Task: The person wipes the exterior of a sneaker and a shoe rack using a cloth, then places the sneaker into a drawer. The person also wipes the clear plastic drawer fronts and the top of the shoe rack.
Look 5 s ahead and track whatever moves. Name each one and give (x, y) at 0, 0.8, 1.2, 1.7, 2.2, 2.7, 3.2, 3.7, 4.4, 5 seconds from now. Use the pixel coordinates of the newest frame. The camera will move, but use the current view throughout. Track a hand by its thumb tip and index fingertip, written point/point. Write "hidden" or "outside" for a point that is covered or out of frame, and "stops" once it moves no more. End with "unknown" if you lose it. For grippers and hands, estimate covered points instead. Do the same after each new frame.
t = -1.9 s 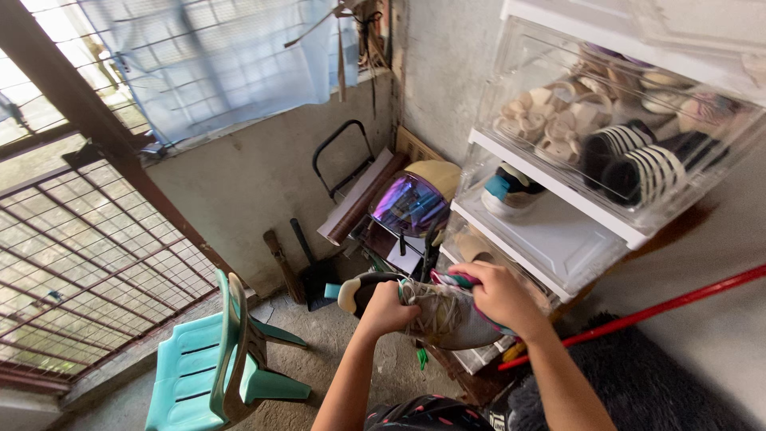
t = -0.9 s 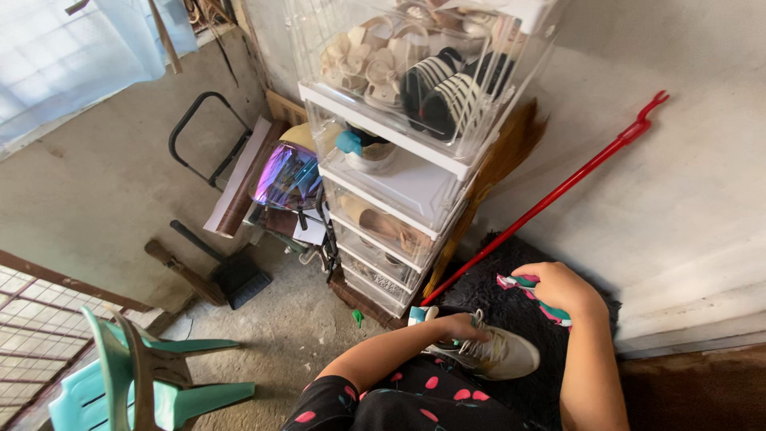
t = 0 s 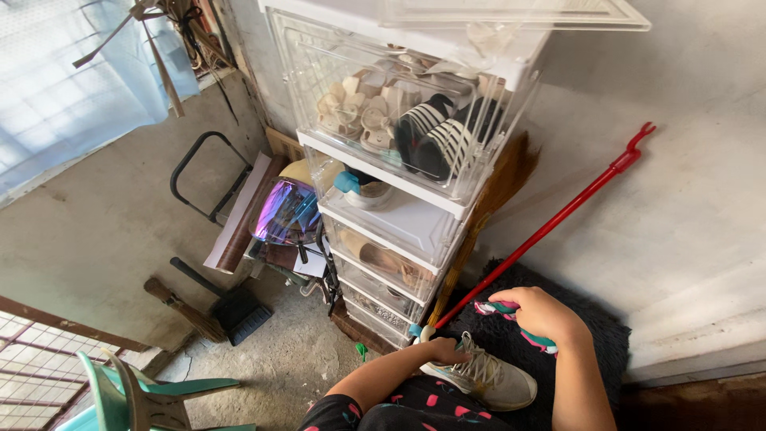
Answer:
grey sneaker with teal heel tab: (483, 376) (420, 382) stops
grey sneaker with teal heel tab: (364, 187) (369, 180) (377, 188) (335, 219) (271, 268) (294, 259) (268, 276) (241, 294) (227, 310) (260, 342)
pink and teal cloth: (512, 317) (445, 351) (443, 354) (428, 348) (372, 278) (303, 270) (274, 334) (296, 235) (274, 248) (246, 285)
left hand: (479, 360)/(454, 346) (380, 191)/(367, 166) (381, 205)/(376, 186) (346, 255)/(334, 251) (252, 338)/(235, 369) (269, 338)/(267, 334) (266, 308)/(272, 304) (264, 323)/(264, 304) (261, 327)/(250, 307) (255, 342)/(257, 327)
right hand: (523, 313)/(493, 299) (453, 344)/(421, 332) (455, 356)/(424, 342) (429, 342)/(405, 320) (381, 273)/(405, 233) (302, 287)/(300, 272) (295, 334)/(269, 323) (320, 243)/(291, 218) (270, 257)/(243, 244) (270, 314)/(222, 298)

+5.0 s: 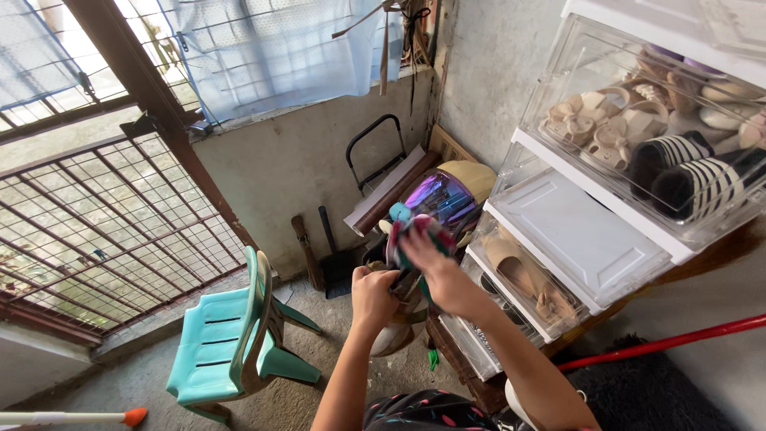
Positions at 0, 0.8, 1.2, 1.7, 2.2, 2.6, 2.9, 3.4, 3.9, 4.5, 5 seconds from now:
grey sneaker with teal heel tab: (401, 293) (454, 301) (502, 321) (641, 404) outside (657, 412) (623, 407) (598, 392) (600, 369) stops
pink and teal cloth: (419, 239) (506, 278) (550, 365) outside outside outside (683, 422) (638, 408) (603, 375) (608, 380) (601, 393)
left hand: (392, 292)/(398, 280) (403, 294)/(409, 289) (450, 306)/(468, 294) (561, 367)/(592, 368) (658, 389)/(661, 387) (645, 389)/(642, 386) (641, 406)/(620, 409) (580, 410)/(572, 388) (571, 273)/(575, 277) (608, 209)/(613, 196) (607, 203)/(612, 191)
right hand: (427, 272)/(399, 242) (482, 252)/(467, 241) (547, 351)/(520, 334) outside/(669, 388) outside outside/(741, 409) (695, 420)/(664, 385) (655, 408)/(622, 372) (616, 370)/(587, 333) (612, 373)/(587, 339) (613, 391)/(590, 357)

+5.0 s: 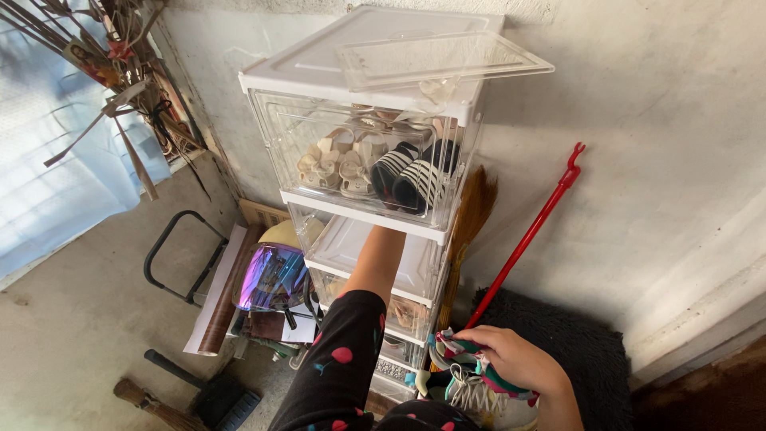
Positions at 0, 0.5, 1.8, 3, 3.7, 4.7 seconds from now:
pink and teal cloth: (479, 362) (465, 364) hidden (378, 223) (352, 253) (368, 252)
small black device with cord: hidden hidden (281, 312) (263, 315) (254, 334) (261, 339)
left hand: (413, 199)/(411, 189) (409, 207)/(408, 195) (287, 318)/(280, 316) (265, 321)/(262, 321) (258, 344)/(255, 348) (264, 350)/(260, 353)
right hand: (484, 353)/(457, 337) (468, 350)/(434, 339) (406, 154)/(409, 146) (381, 232)/(369, 231) (351, 243)/(333, 233) (367, 246)/(349, 241)

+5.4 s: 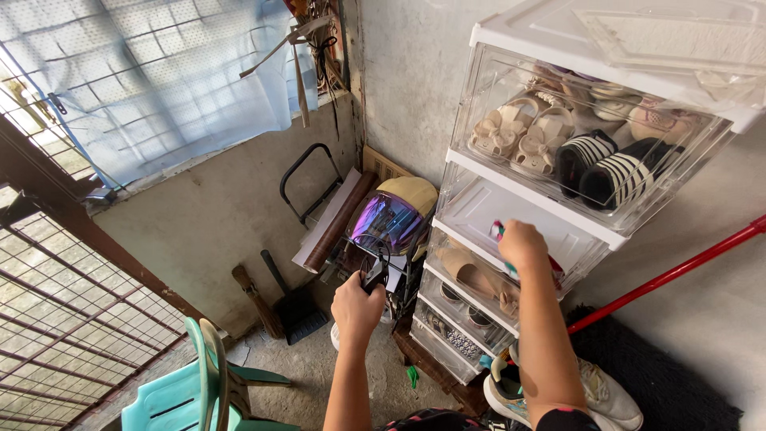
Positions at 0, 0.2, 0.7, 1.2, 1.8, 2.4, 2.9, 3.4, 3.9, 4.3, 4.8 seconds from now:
pink and teal cloth: (512, 245) (464, 244) (470, 248) hidden hidden hidden (480, 222) (494, 201) (498, 209) (489, 215) (560, 233)
small black device with cord: (373, 275) (380, 275) (383, 273) (385, 275) (371, 271) (381, 274) (381, 280) (381, 285) (381, 290) stops
left hand: (377, 285)/(370, 286) (382, 285)/(377, 285) (386, 282)/(380, 281) (389, 283)/(383, 280) (374, 278)/(369, 279) (387, 281)/(380, 279) (385, 287)/(377, 284) (385, 295)/(377, 290) (384, 300)/(376, 299) (387, 298)/(379, 296) (389, 300)/(383, 301)
right hand: (504, 236)/(501, 230) (473, 230)/(457, 216) (479, 238)/(470, 223) (497, 181)/(500, 171) (541, 161)/(547, 154) (545, 187)/(549, 193) (492, 236)/(485, 221) (504, 209)/(500, 195) (492, 206)/(484, 196) (501, 214)/(495, 197) (531, 190)/(534, 185)

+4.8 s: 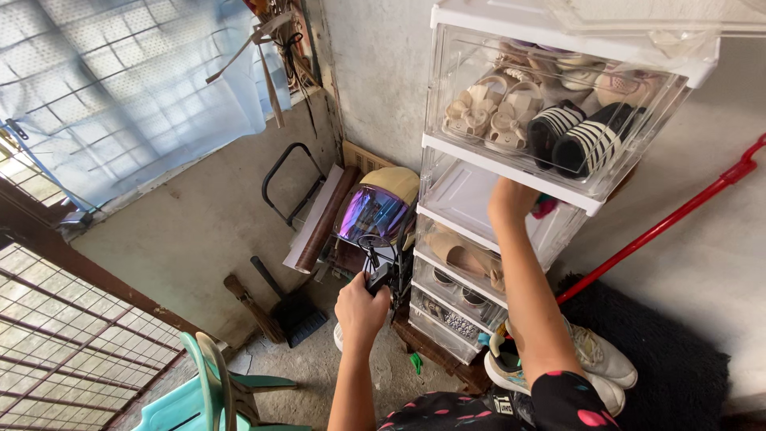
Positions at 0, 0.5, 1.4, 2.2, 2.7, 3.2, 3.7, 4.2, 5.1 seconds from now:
pink and teal cloth: (541, 205) (470, 197) (481, 189) (471, 208) (472, 195) (505, 223) (464, 194) (442, 199) (466, 191)
small black device with cord: (378, 278) (398, 278) (371, 285) (373, 284) (373, 286) (372, 287) (372, 292) (380, 283) (383, 282)
left hand: (382, 288)/(375, 290) (401, 287)/(392, 286) (375, 293)/(368, 291) (377, 292)/(369, 292) (376, 292)/(369, 291) (377, 296)/(369, 292) (377, 299)/(369, 297) (383, 292)/(376, 290) (386, 291)/(379, 292)
right hand: (510, 166)/(513, 161) (478, 218)/(475, 205) (503, 207)/(493, 183) (454, 206)/(452, 204) (462, 203)/(455, 195) (488, 222)/(477, 222) (464, 182)/(461, 164) (444, 203)/(431, 196) (462, 196)/(457, 187)

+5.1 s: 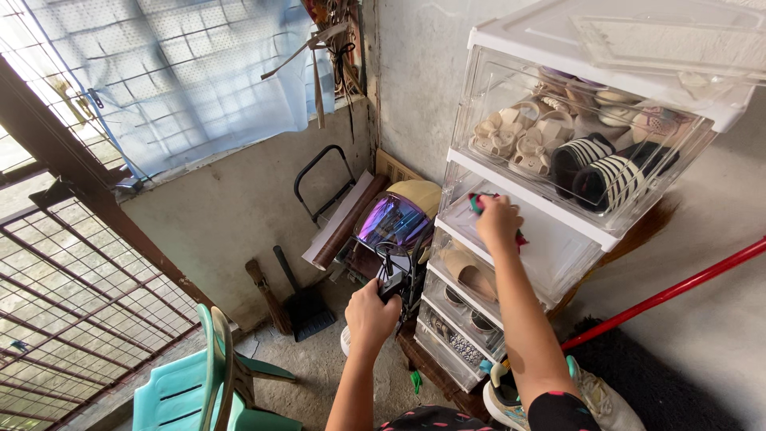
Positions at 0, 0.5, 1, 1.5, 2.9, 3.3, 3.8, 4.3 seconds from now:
pink and teal cloth: (488, 211) (483, 217) (491, 233) (534, 235) hidden hidden (490, 220) (510, 204)
small black device with cord: (391, 285) (394, 289) (398, 293) (387, 294) (377, 284) (361, 281) (364, 279) (370, 284)
left hand: (392, 295)/(386, 295) (397, 299)/(388, 297) (400, 302)/(393, 302) (387, 304)/(381, 301) (377, 291)/(372, 294) (362, 288)/(356, 289) (366, 284)/(359, 284) (372, 292)/(364, 293)
right hand: (483, 215)/(480, 206) (483, 212)/(477, 200) (469, 235)/(467, 231) (517, 256)/(515, 230) (557, 168)/(570, 162) (533, 160)/(542, 153) (533, 172)/(538, 164) (496, 196)/(493, 186)

